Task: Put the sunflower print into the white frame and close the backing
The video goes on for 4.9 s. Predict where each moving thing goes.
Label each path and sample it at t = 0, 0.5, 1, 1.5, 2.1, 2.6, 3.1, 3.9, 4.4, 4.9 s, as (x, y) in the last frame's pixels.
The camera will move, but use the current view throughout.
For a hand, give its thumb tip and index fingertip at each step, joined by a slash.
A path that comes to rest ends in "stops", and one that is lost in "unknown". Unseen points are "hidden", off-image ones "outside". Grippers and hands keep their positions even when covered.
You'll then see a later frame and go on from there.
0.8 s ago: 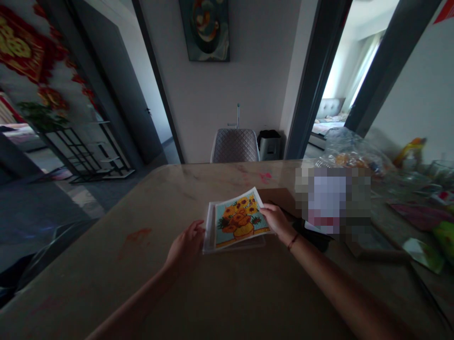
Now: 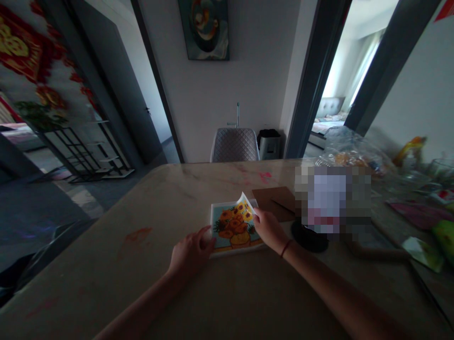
sunflower print: (235, 226) (235, 226) (235, 226) (236, 226) (235, 225) (232, 224) (233, 224) (226, 222) (217, 225) hidden
white picture frame: (236, 229) (235, 228) (236, 228) (236, 227) (235, 226) (233, 225) (234, 225) (226, 223) (234, 221) (238, 221)
brown backing board: (275, 203) (275, 203) (275, 203) (275, 203) (275, 203) (275, 203) (274, 203) (264, 198) (240, 221) (240, 222)
left hand: (212, 239)/(210, 228) (212, 239)/(210, 228) (213, 239)/(210, 228) (211, 239)/(210, 228) (209, 238)/(208, 227) (207, 235)/(212, 228) (207, 237)/(212, 227) (199, 238)/(206, 231) (219, 249)/(223, 248) (223, 252)/(224, 243)
right hand: (255, 216)/(250, 220) (255, 221)/(248, 204) (242, 239)/(246, 214) (250, 248)/(247, 214) (252, 248)/(248, 215) (249, 221)/(249, 212) (278, 206)/(281, 200) (274, 201)/(272, 196) (250, 218)/(246, 215) (249, 219)/(244, 215)

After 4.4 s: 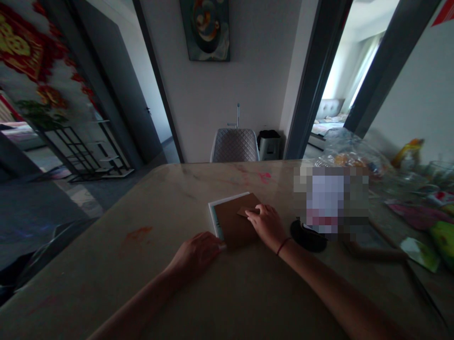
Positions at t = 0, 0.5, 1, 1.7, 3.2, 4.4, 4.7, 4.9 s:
white picture frame: (234, 220) (238, 221) (239, 221) (238, 221) (239, 218) (235, 205) stops
brown backing board: (240, 220) (240, 220) (240, 220) (239, 220) (239, 218) (235, 204) stops
left hand: (219, 248)/(223, 247) (223, 251)/(224, 242) (225, 251)/(222, 233) (226, 251)/(225, 238) (226, 250)/(238, 242) (200, 231)/(209, 208) (208, 228)/(209, 220) (214, 231)/(216, 220)
right hand: (250, 218)/(245, 214) (249, 218)/(244, 214) (248, 219)/(245, 214) (248, 220)/(244, 215) (254, 216)/(250, 208) (266, 219)/(252, 199) (261, 217)/(256, 203) (258, 214)/(258, 206)

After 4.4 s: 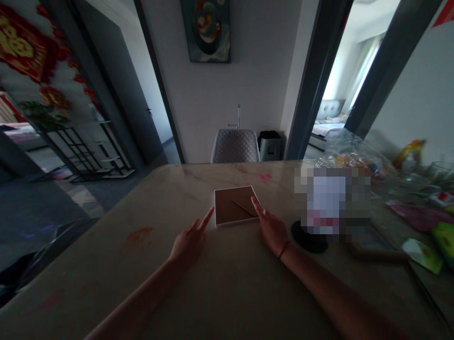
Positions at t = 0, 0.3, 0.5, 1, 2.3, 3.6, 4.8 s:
left hand: (201, 232)/(210, 209) (209, 229)/(210, 221) (215, 232)/(217, 220) (225, 248)/(234, 235) (214, 229)/(211, 218) (203, 227)/(197, 250) (206, 229)/(208, 233)
right hand: (267, 220)/(253, 200) (262, 218)/(257, 204) (259, 215)/(259, 207) (253, 211)/(271, 192) (238, 234)/(243, 213) (264, 208)/(263, 231) (257, 214)/(264, 205)

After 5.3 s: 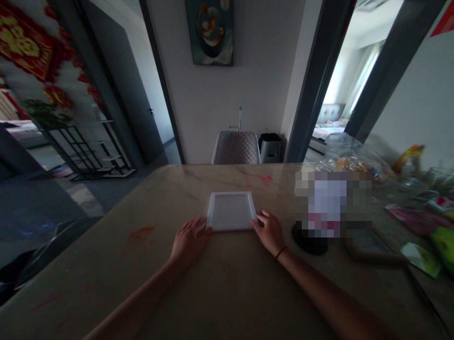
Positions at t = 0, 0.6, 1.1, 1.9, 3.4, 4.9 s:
white picture frame: (231, 211) (231, 205) (233, 207) (227, 211) (227, 218) (235, 223)
left hand: (209, 228)/(207, 223) (209, 231)/(204, 215) (209, 229)/(204, 208) (212, 241)/(230, 232) (203, 239)/(221, 224) unknown
right hand: (252, 220)/(254, 218) (252, 222)/(254, 211) (250, 222)/(250, 214) (248, 224)/(246, 216) (257, 234)/(249, 233) (259, 220)/(259, 208)

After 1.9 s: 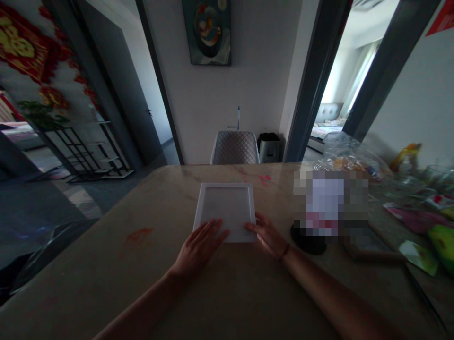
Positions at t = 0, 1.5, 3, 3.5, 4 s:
white picture frame: (226, 212) (225, 219) (234, 224) (234, 221) (230, 216)
brown backing board: hidden hidden (234, 224) (234, 219) (230, 214)
left hand: (211, 242)/(228, 232) (201, 240)/(219, 225) unknown
right hand: (247, 225)/(244, 216) (255, 234)/(247, 234) (258, 220)/(258, 208) (259, 215)/(256, 207) (256, 222)/(252, 211)

